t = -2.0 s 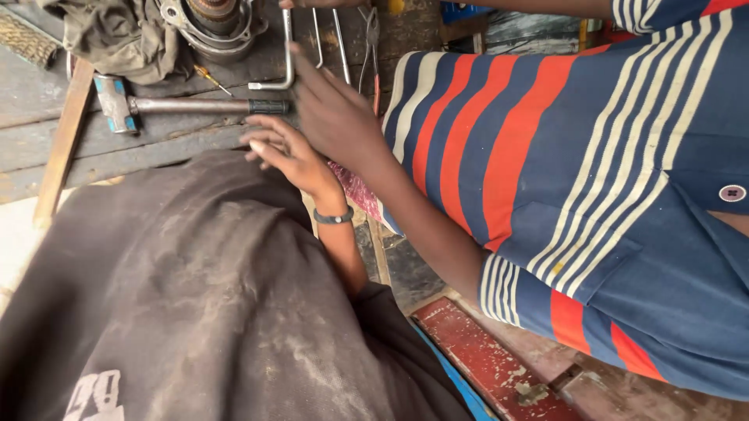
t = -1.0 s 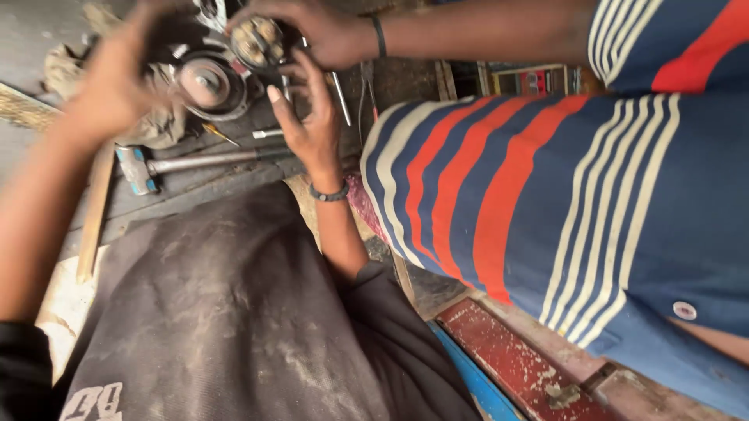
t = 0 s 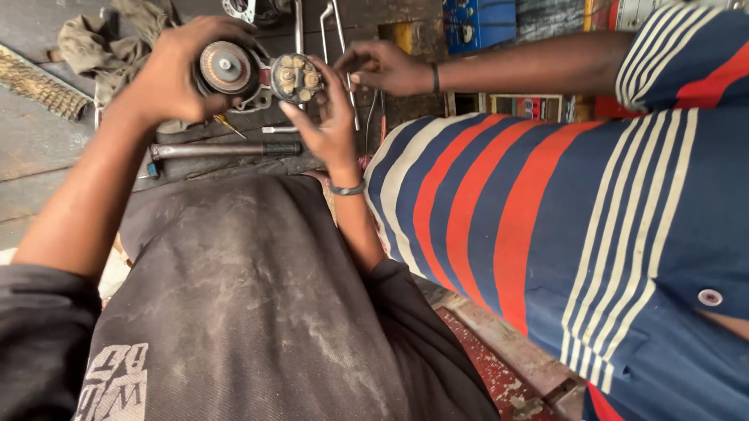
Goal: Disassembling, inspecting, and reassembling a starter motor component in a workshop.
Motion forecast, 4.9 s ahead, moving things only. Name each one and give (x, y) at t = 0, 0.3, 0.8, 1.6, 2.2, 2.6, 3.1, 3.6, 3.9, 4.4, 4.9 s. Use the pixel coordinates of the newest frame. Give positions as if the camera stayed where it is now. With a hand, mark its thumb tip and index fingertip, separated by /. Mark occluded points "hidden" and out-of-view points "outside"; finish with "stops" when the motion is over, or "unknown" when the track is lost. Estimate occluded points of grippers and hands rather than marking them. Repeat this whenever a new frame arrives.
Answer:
starter motor: (249, 75) (242, 75) (245, 89) (228, 112) (222, 108) (212, 95) (234, 92) (234, 92) (234, 92) (234, 92) (222, 97)
L-shaped socket wrench handle: (298, 41) (298, 41) (298, 41) (298, 41) (298, 41) (298, 41) (298, 41) (347, 135) (319, 184) (313, 185) (293, 189)
small chrome socket: (280, 5) (280, 5) (280, 5) (280, 5) (280, 5) (305, 25) (331, 47) (352, 65) (332, 85) (297, 121) (282, 120)
left hand: (238, 108)/(250, 48) (259, 102)/(206, 21) (245, 106)/(219, 56) (212, 85)/(173, 93) (207, 86)/(170, 85) (193, 76)/(150, 68) (160, 88)/(148, 68) (221, 94)/(218, 83) (315, 130)/(306, 120) (257, 76)/(256, 64) (279, 105)/(272, 65)
right hand: (290, 103)/(317, 59) (310, 94)/(314, 74) (266, 111)/(270, 64) (267, 60)/(274, 43) (248, 65)/(264, 34) (279, 65)/(283, 48) (290, 102)/(307, 91) (324, 163)/(326, 160) (295, 214)/(296, 207) (304, 195)/(287, 201) (300, 195)/(273, 194)

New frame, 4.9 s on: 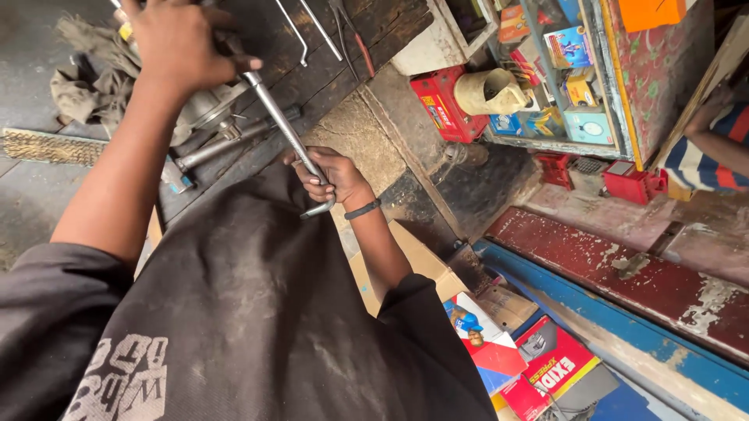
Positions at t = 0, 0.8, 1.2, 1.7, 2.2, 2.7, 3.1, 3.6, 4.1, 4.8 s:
starter motor: (197, 88) (194, 86) (195, 73) (193, 82) (185, 81) (176, 68) (171, 80) (174, 82) (174, 84) (174, 91)
L-shaped socket wrench handle: (293, 140) (289, 135) (278, 130) (272, 103) (259, 131) (250, 122) (196, 143) (212, 143) (263, 165) (304, 143)
small chrome socket: (253, 77) (243, 68) (248, 65) (238, 55) (220, 58) (209, 52) (191, 63) (188, 64) (236, 85) (263, 67)
left hand: (252, 71)/(225, 30) (245, 44)/(238, 33) (259, 34)/(254, 23) (223, 24)/outside (208, 19)/(197, 4) (210, 13)/outside (205, 21)/outside (202, 18)/(196, 5) (217, 41)/(207, 17) (210, 70)/(224, 41)
right hand: (314, 153)/(290, 163) (302, 196)/(307, 187) (309, 188)/(310, 181) (321, 195)/(324, 181) (288, 142)/(274, 152) (272, 141)/(284, 129) (267, 129)/(267, 140) (239, 135)/(258, 135) (271, 112)/(273, 142) (255, 99)/(245, 135)

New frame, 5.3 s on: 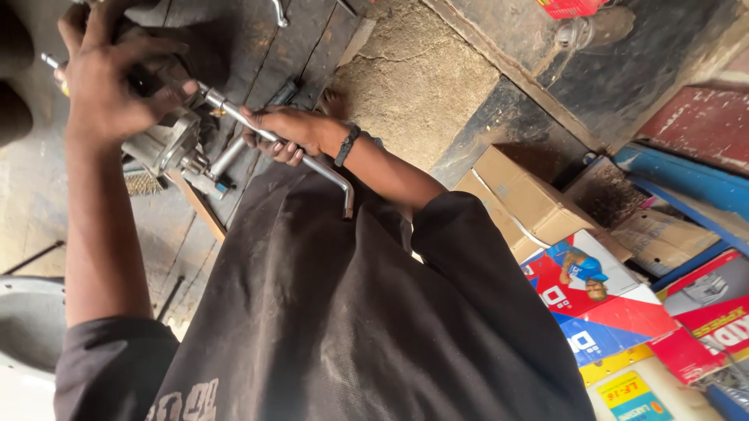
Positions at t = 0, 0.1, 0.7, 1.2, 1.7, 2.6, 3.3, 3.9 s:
starter motor: (152, 123) (156, 127) (169, 115) (170, 126) (161, 113) (107, 50) (179, 110) (165, 94)
L-shaped socket wrench handle: (293, 150) (293, 148) (303, 162) (299, 159) (298, 166) (310, 179) (302, 164) (300, 157)
small chrome socket: (209, 95) (214, 97) (224, 111) (218, 105) (210, 116) (212, 138) (232, 105) (219, 100)
left hand: (181, 100)/(169, 54) (181, 96)/(168, 57) (197, 104)/(177, 77) (186, 117)/(151, 96) (181, 104)/(68, 75) (130, 71)/(11, 9) (163, 54)/(127, 8) (135, 15)/outside
right hand: (244, 108)/(255, 148) (246, 109)/(256, 147) (247, 131)/(252, 147) (249, 133)/(250, 146) (251, 140)/(264, 159) (267, 149)/(275, 170) (258, 127)/(263, 146) (244, 125)/(243, 137)

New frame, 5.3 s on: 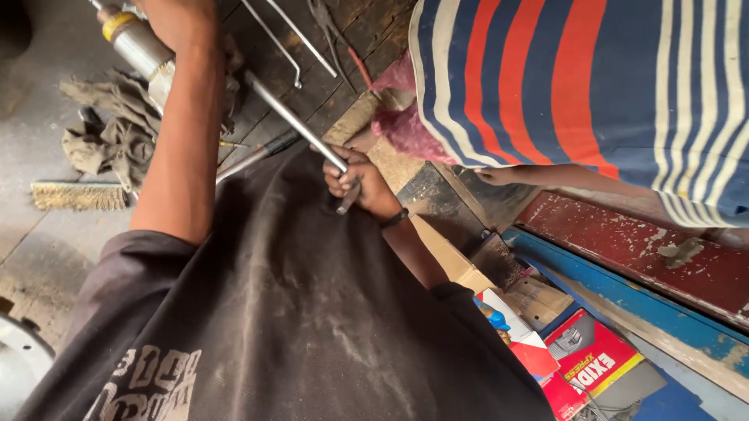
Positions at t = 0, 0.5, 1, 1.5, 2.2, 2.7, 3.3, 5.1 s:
L-shaped socket wrench handle: (310, 138) (334, 133) (302, 53) (295, 33) (298, 33) (290, 22) outside outside
small chrome socket: (252, 80) (276, 92) (305, 70) stops
right hand: (350, 180)/(318, 148) (363, 159)/(338, 133) (324, 86)/(313, 56) (292, 41)/(290, 37) (275, 12)/(273, 10) (277, 4)/(273, 26) (330, 32)/(327, 30) outside

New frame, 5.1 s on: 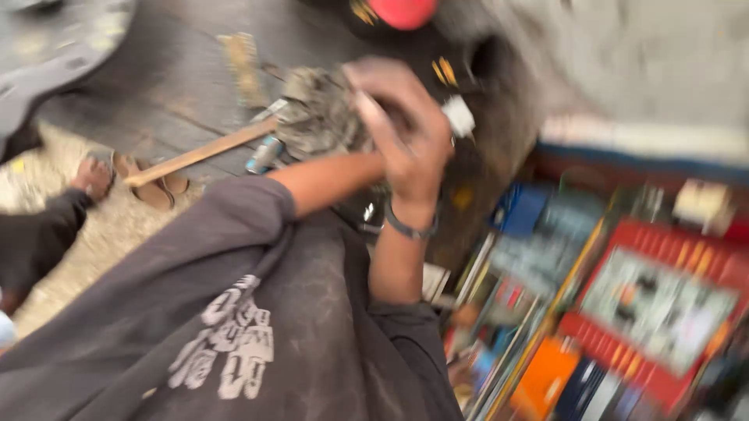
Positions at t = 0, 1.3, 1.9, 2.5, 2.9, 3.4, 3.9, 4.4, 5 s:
starter motor: hidden (485, 180) (539, 212) (476, 183) (462, 171) (447, 175) (457, 209) stops
L-shaped socket wrench handle: (468, 201) (468, 201) (468, 201) (468, 201) (468, 201) (468, 201) (431, 220) (426, 218) (411, 267)
left hand: (423, 134)/(416, 125) (457, 138)/(458, 114) (488, 147)/(491, 132) (439, 124)/(450, 117) (436, 114)/(439, 99) (420, 109)/(424, 99) (394, 119)/(396, 104) (405, 222)/(413, 202) (390, 222)/(389, 210)
right hand: (360, 101)/(357, 86) (425, 159)/(432, 156) (423, 181)/(481, 192) (401, 182)/(429, 169) (411, 182)/(424, 161) (417, 219)/(448, 223) (409, 218)/(418, 217) (432, 207)/(448, 200) (398, 268)/(420, 260)

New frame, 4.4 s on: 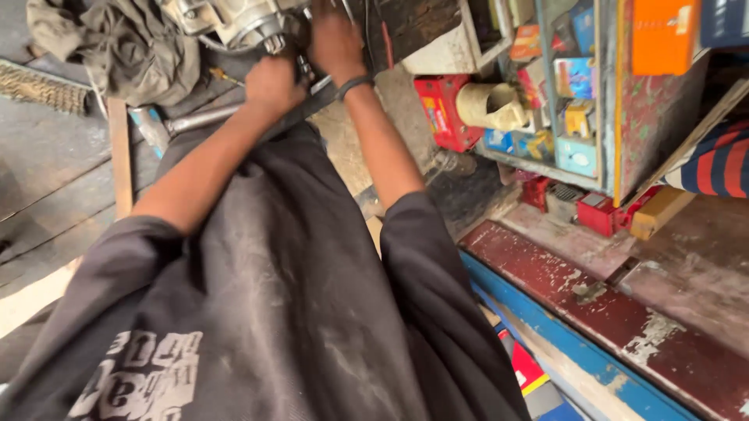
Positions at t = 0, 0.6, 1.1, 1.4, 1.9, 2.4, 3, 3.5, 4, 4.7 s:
starter motor: (240, 18) (240, 18) (240, 18) (240, 18) (240, 18) (240, 18) outside outside outside outside
L-shaped socket wrench handle: (322, 53) (353, 113) (329, 161) (324, 165) (269, 131) (266, 120) (243, 122) (243, 115) (241, 109) (234, 122)
small chrome socket: (304, 68) (282, 93) (270, 105) (262, 105) (221, 41) (221, 26) (192, 22) (195, 17) (197, 16) (189, 14)
left hand: (311, 81)/(296, 53) (295, 99)/(284, 90) (273, 105)/(276, 102) (277, 109)/(275, 108) (214, 35)/(234, 50) (208, 17)/(225, 41) outside outside outside outside
right hand: (320, 33)/(323, 5) (354, 126)/(362, 98) (335, 187)/(332, 153) (327, 190)/(321, 156) (268, 164)/(269, 116) (266, 152)/(270, 103) (255, 177)/(251, 115) (261, 132)/(238, 151) (256, 135)/(244, 159) (251, 219)/(247, 204)

